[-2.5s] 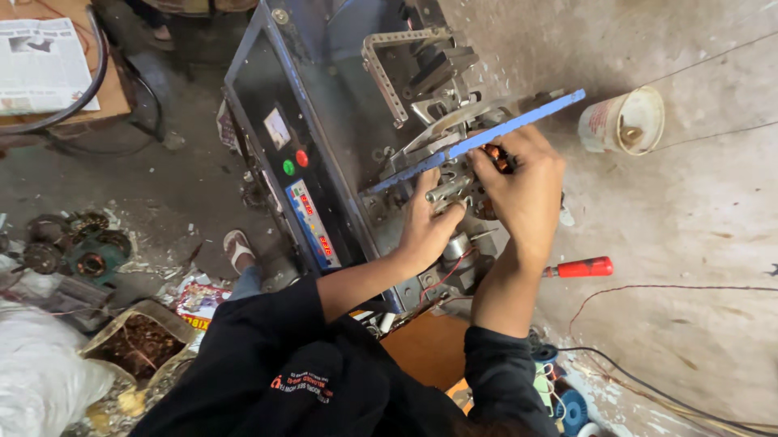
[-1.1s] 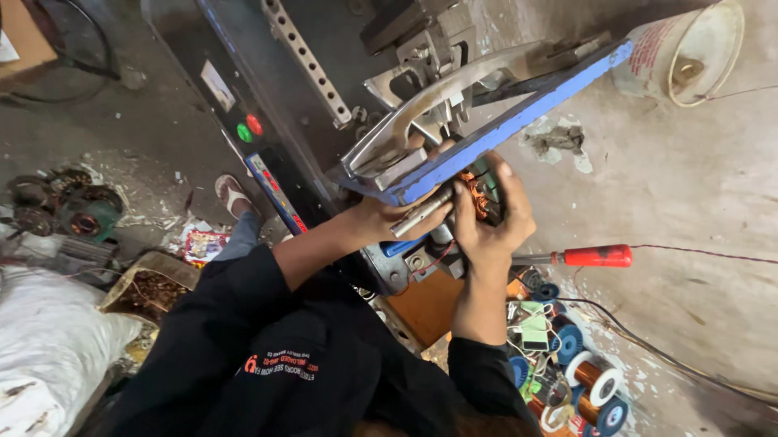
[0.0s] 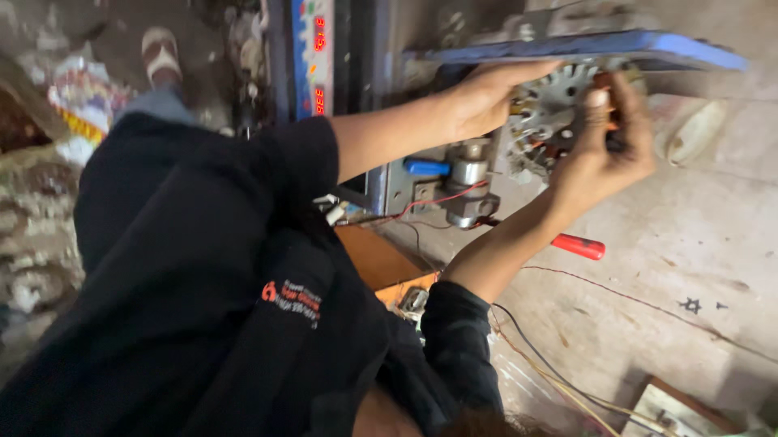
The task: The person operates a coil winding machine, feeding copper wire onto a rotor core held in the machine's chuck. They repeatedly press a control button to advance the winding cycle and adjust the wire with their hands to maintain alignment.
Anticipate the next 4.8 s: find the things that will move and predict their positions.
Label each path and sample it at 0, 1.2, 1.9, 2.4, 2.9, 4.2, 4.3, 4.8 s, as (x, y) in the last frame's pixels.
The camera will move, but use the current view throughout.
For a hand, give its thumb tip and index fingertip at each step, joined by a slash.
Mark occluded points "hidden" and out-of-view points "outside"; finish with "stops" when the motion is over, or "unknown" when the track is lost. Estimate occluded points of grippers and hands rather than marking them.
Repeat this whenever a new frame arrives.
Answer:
slotted metal rotor core with shaft and copper coils: (569, 118) (569, 102) (571, 105) (580, 101) (584, 102) (577, 108) (577, 106) (583, 100)
left hand: (551, 68)/(567, 63) (554, 63)/(569, 58) (552, 64)/(570, 59) (478, 100)/(484, 94) outside (556, 71)/(562, 60) (557, 74)/(565, 63) (564, 71)/(573, 65)
right hand: (596, 90)/(618, 77) (591, 82)/(616, 65) (595, 75)/(617, 62) (600, 70)/(628, 59) (607, 73)/(631, 63) (616, 67)/(645, 55) (618, 65)/(647, 55) (628, 62)/(661, 45)

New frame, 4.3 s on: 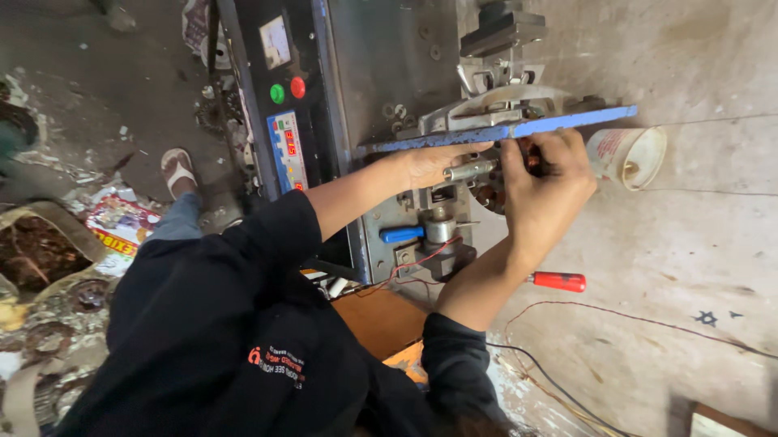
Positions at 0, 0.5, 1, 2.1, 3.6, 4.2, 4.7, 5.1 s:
slotted metal rotor core with shaft and copper coils: (501, 171) (503, 166) (503, 155) (505, 160) (493, 145) (496, 148) (538, 141) (519, 136)
left hand: (484, 145)/(493, 133) (488, 143)/(498, 134) (486, 131)/(497, 121) (446, 139)/(471, 138) unknown
right hand: (510, 141)/(528, 131) (516, 138)/(535, 123) (518, 135)/(535, 117) (522, 122)/(537, 91) (495, 123)/(506, 104) (501, 127)/(516, 104) (533, 126)/(550, 105) (513, 118)/(533, 103)

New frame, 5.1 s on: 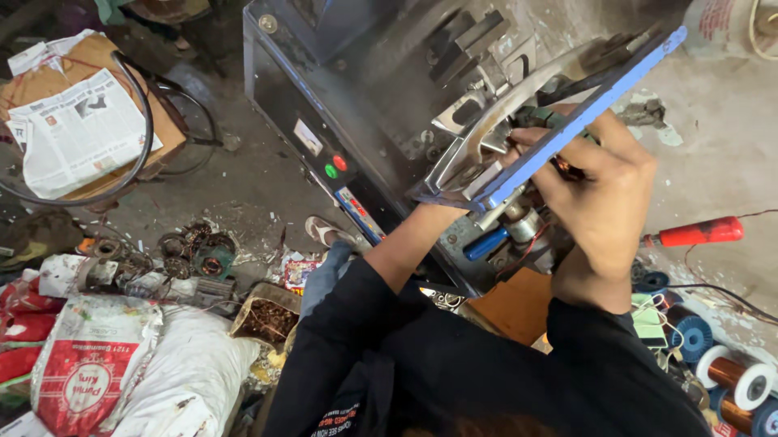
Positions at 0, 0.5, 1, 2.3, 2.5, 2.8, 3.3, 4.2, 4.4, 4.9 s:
slotted metal rotor core with shaft and copper coils: (531, 172) (532, 169) (513, 177) (530, 157) (529, 159) (532, 157) (500, 181) (533, 145) (535, 145) (532, 155)
right hand: (516, 153)/(529, 131) (520, 152)/(519, 125) (506, 151)/(501, 121) (509, 150)/(515, 120) (508, 147)/(513, 119) (515, 148)/(515, 118) (484, 157)/(477, 128) (477, 150)/(478, 133) (476, 148)/(477, 131) (492, 143)/(493, 126)

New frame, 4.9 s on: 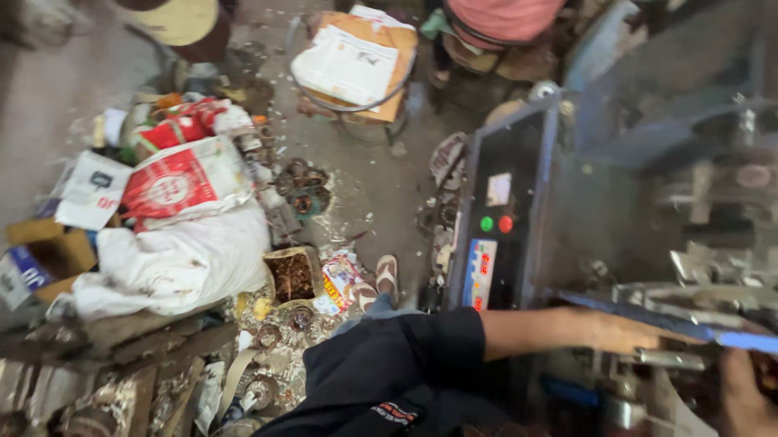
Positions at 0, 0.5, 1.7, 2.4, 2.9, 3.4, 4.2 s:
slotted metal rotor core with shaft and copper coils: (711, 368) (717, 365) (728, 370) outside (756, 378) (764, 377) (767, 378)
left hand: (672, 350)/(680, 352) (657, 365)/(659, 374) (661, 324)/(676, 326) (682, 335)/(730, 325) outside outside (668, 211)/(659, 209)
right hand: (711, 324)/(723, 314) (767, 343)/outside (761, 345)/outside (769, 355)/outside (761, 356)/outside (770, 353)/outside (772, 352)/outside

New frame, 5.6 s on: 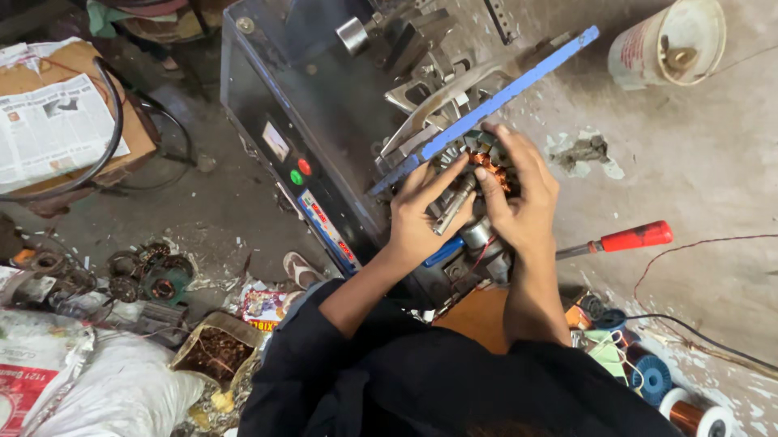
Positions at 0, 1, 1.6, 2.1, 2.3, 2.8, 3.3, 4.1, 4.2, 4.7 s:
slotted metal rotor core with shaft and copper coils: (479, 174) (505, 188) (520, 176) (530, 167) (525, 164) (526, 166) (527, 181) (533, 174) (543, 177) (508, 171)
left hand: (470, 199)/(461, 156) (482, 184)/(507, 149) (479, 153)/(496, 140) (503, 142)/(510, 125) (501, 143)/(509, 127) (506, 141)/(514, 122) (471, 171)/(493, 162) (338, 248)/(324, 207) (335, 244)/(321, 206) (427, 215)/(447, 195)
right hand: (478, 168)/(501, 130) (505, 187)/(514, 171) (510, 162)/(518, 146) (523, 153)/(527, 137) (517, 151)/(521, 133) (513, 150)/(517, 134) (517, 146)/(527, 133) (552, 140)/(559, 123) (530, 144)/(535, 124) (501, 147)/(500, 120)

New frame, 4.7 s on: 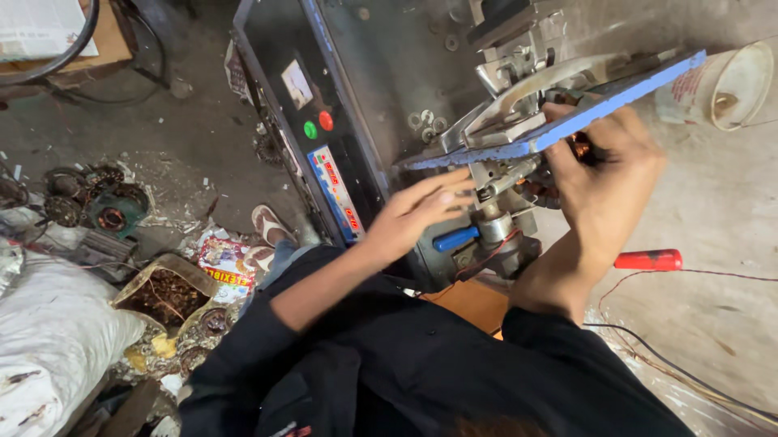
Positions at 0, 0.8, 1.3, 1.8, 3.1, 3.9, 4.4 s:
slotted metal rotor core with shaft and copper coils: (550, 164) (551, 148) (551, 150) (545, 152) (557, 159) (552, 169) (550, 174)
left hand: (444, 192)/(465, 176) (492, 147)/(511, 117) (493, 143)/(515, 117) (489, 121)/(512, 114) (502, 139)/(521, 132) (503, 172)/(513, 147) (523, 150)/(533, 139)
right hand: (548, 138)/(558, 109) (552, 128)/(565, 100) (553, 127)/(565, 99) (549, 127)/(558, 100) (563, 134)/(581, 107) (565, 147)/(578, 122) (558, 158)/(575, 143)

